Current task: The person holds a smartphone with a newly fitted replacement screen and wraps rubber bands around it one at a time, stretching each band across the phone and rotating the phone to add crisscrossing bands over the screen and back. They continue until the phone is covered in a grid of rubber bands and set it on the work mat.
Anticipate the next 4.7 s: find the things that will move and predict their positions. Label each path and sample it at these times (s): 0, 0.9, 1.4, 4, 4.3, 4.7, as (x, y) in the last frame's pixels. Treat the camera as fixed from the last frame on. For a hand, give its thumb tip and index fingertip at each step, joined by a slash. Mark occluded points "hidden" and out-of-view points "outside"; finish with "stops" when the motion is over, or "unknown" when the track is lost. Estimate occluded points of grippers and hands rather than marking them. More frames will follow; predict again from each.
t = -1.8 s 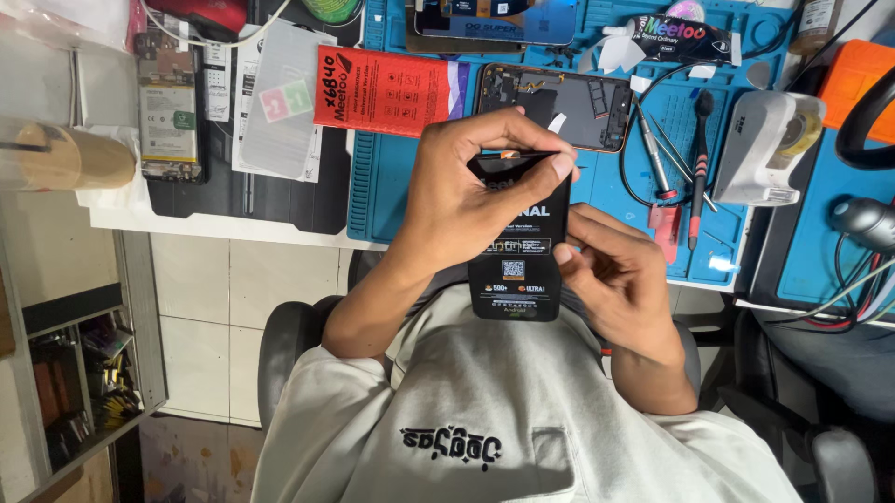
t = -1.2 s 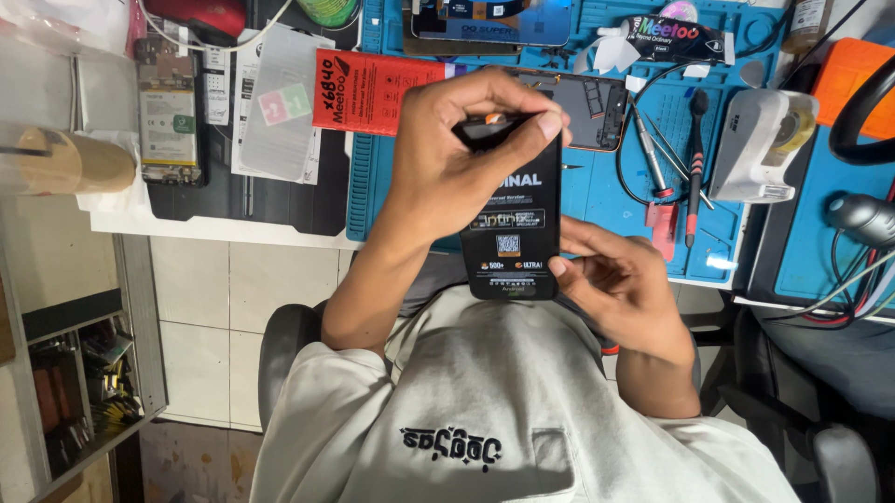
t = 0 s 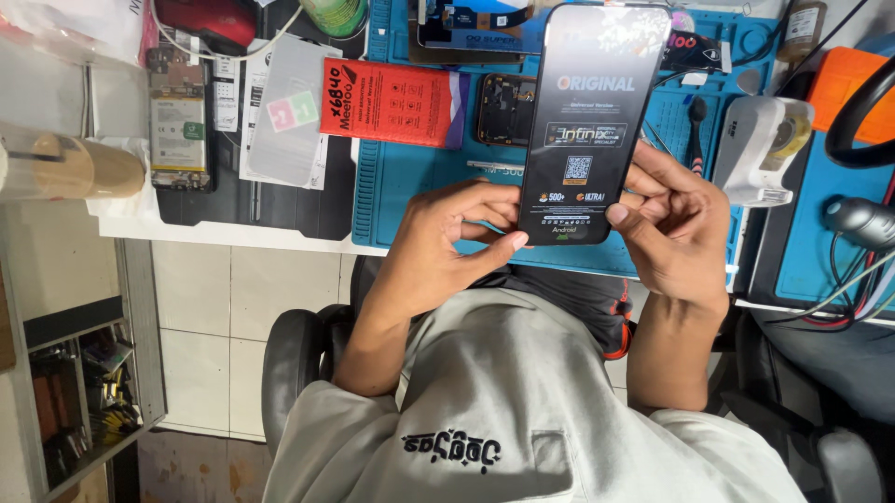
black smartphone with new screen: (587, 129) (540, 195) (536, 209) (500, 265) (502, 305) (514, 315)
yellow rubber band: hidden hidden hidden outside (653, 205) (617, 299)
left hand: (519, 239)/(521, 194) (468, 150)/(480, 106) (491, 157)/(470, 142) (522, 279)/(513, 247) (531, 331)/(518, 260) (543, 339)/(531, 266)
right hand: (611, 210)/(631, 138) (592, 253)/(592, 189) (584, 259)/(588, 202) outside (641, 211)/(745, 42) (605, 343)/(606, 263)

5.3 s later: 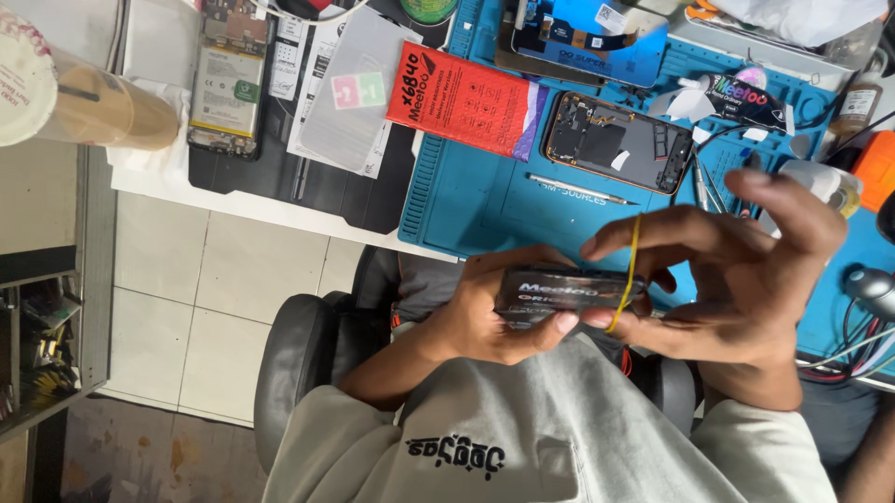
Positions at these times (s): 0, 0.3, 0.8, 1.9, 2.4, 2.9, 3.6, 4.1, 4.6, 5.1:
black smartphone with new screen: (566, 298) (552, 286) (526, 222) (519, 221) (535, 231) (556, 292) (545, 276) (547, 272) (549, 261) (564, 242)
yellow rubber band: (629, 272) (599, 257) (566, 223) (549, 216) (568, 229) (604, 291) (571, 279) (560, 269) (564, 258) (599, 232)
left hand: (573, 315)/(578, 279) (563, 300)/(563, 255) (543, 222)/(542, 216) (522, 203)/(525, 199) (526, 198)/(529, 155) (606, 313)/(612, 277) (579, 259)/(572, 245) (569, 223)/(542, 189) (566, 192)/(547, 173) (575, 181)/(584, 169)
right hand: (599, 316)/(719, 182) (573, 304)/(680, 143) (550, 307)/(587, 196) (560, 298)/(608, 257) (565, 294)/(581, 271) (572, 298)/(582, 279) (562, 320)/(584, 300) (569, 358)/(605, 333) (576, 345)/(610, 323) (603, 309)/(609, 276)

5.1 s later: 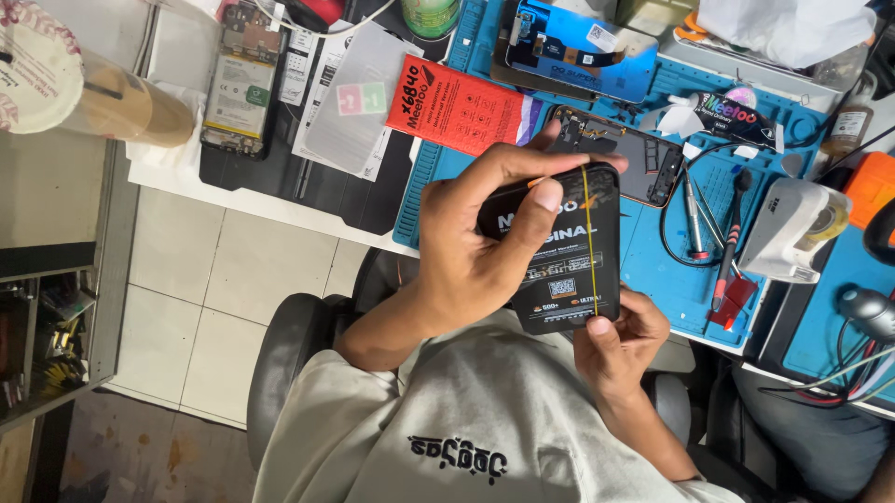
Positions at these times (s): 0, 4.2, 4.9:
black smartphone with new screen: (557, 251) (499, 211) (465, 217)
yellow rubber band: (592, 243) (524, 210) (493, 218)
left hand: (558, 187)/(570, 177) (501, 181)/(522, 163) (459, 186)/(452, 169)
right hand: (598, 323)/(605, 290) outside (673, 140)/(664, 130)

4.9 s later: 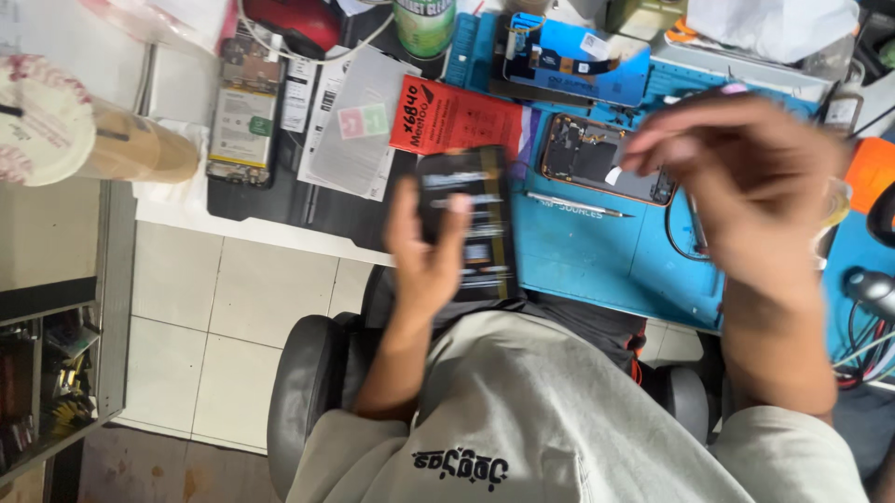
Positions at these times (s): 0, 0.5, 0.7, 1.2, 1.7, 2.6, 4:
black smartphone with new screen: (470, 228) (419, 233) (458, 231) (521, 237) (537, 243) (524, 197) (506, 214)
yellow rubber band: (498, 226) (446, 229) (486, 227) (542, 238) (560, 246) (555, 191) (531, 204)
yellow rubber band: hidden hidden hidden (572, 178) (548, 205) (532, 191) (510, 211)
left hand: (462, 197)/(453, 181) (405, 203)/(392, 176) (454, 203)/(434, 162) (521, 211)/(488, 149) (537, 231)/(511, 174) (519, 174)/(507, 146) (474, 139)/(481, 133)
right hand: (673, 141)/(664, 131) (512, 189)/(518, 184) (533, 173)/(535, 161) (566, 190)/(697, 90) (527, 242)/(625, 101) (523, 279)/(611, 189) (547, 287)/(557, 260)

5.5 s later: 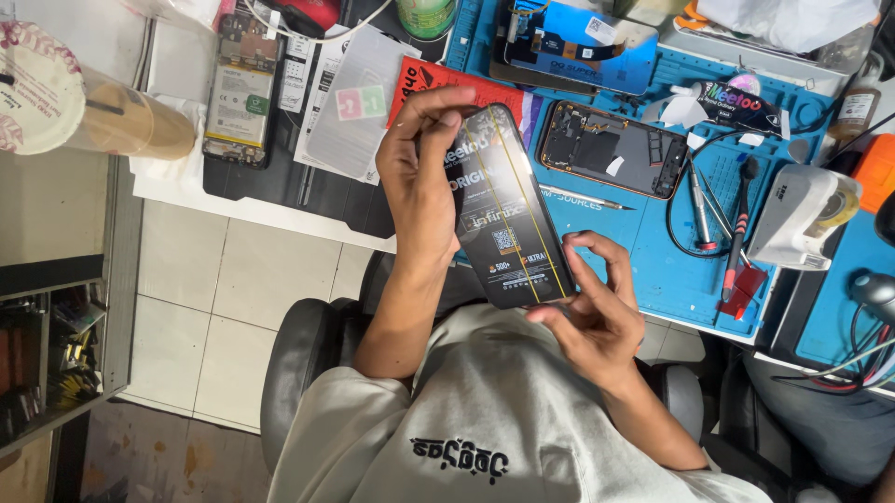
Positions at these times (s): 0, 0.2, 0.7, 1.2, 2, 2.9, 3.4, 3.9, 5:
black smartphone with new screen: (501, 210) (502, 210) (500, 210) (500, 209) (500, 211) (450, 221) (457, 242) (447, 230) (466, 222)
yellow rubber band: (527, 203) (529, 204) (527, 204) (528, 203) (528, 204) (426, 232) (440, 255) (428, 247) (452, 232)
yellow rubber band: (502, 211) (502, 211) (502, 211) (502, 210) (503, 213) (453, 225) (466, 242) (453, 240) (468, 215)
left hand: (455, 113)/(465, 105) (459, 117)/(461, 120) (463, 117)/(463, 114) (464, 119)/(473, 110) (462, 118)/(464, 117) (381, 116)/(442, 130) (371, 167)/(456, 171) (357, 143)/(417, 152) (404, 137)/(440, 118)
right hand: (534, 302)/(567, 249) (540, 293)/(568, 251) (528, 301)/(567, 254) (542, 287)/(568, 250) (536, 293)/(568, 258) (492, 328)/(506, 312) (510, 299)/(518, 290) (513, 319)/(528, 300) (480, 319)/(493, 318)

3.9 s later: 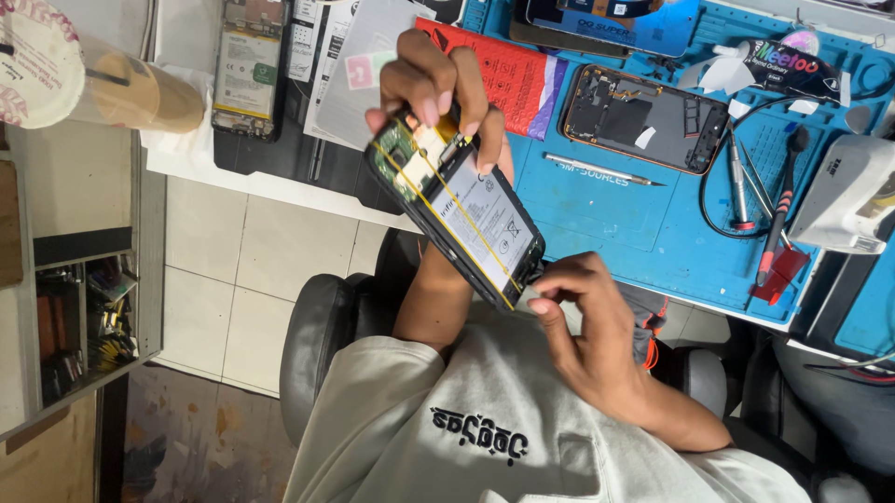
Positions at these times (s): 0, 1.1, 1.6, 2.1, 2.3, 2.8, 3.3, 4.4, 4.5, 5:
black smartphone with new screen: (461, 207) (482, 197) (496, 184) (499, 184) (499, 183) (503, 186) (502, 187) (574, 111) (567, 98) (421, 144)
yellow rubber band: (442, 224) (468, 208) (469, 200) (469, 199) (471, 199) (476, 199) (474, 203) (610, 103) (607, 85) (548, 143)
yellow rubber band: (468, 217) (485, 190) (492, 187) (490, 189) (488, 190) (493, 190) (494, 190) (587, 112) (582, 91) (533, 146)
left hand: (368, 114)/(431, 123) (417, 107)/(456, 85) (421, 123)/(475, 106) (417, 121)/(473, 105) (416, 121)/(468, 107) (426, 120)/(478, 99) (422, 119)/(470, 102) (422, 103)/(477, 27) (428, 87)/(490, 16) (324, 130)/(421, 53)
right hand: (530, 298)/(545, 279) (496, 297)/(509, 297) (504, 282)/(510, 288) (504, 283)/(514, 284) (503, 282)/(513, 283) (511, 281)/(511, 289) (505, 285)/(512, 290) (630, 232)/(638, 200) (635, 212)/(629, 167) (576, 168)/(577, 158)

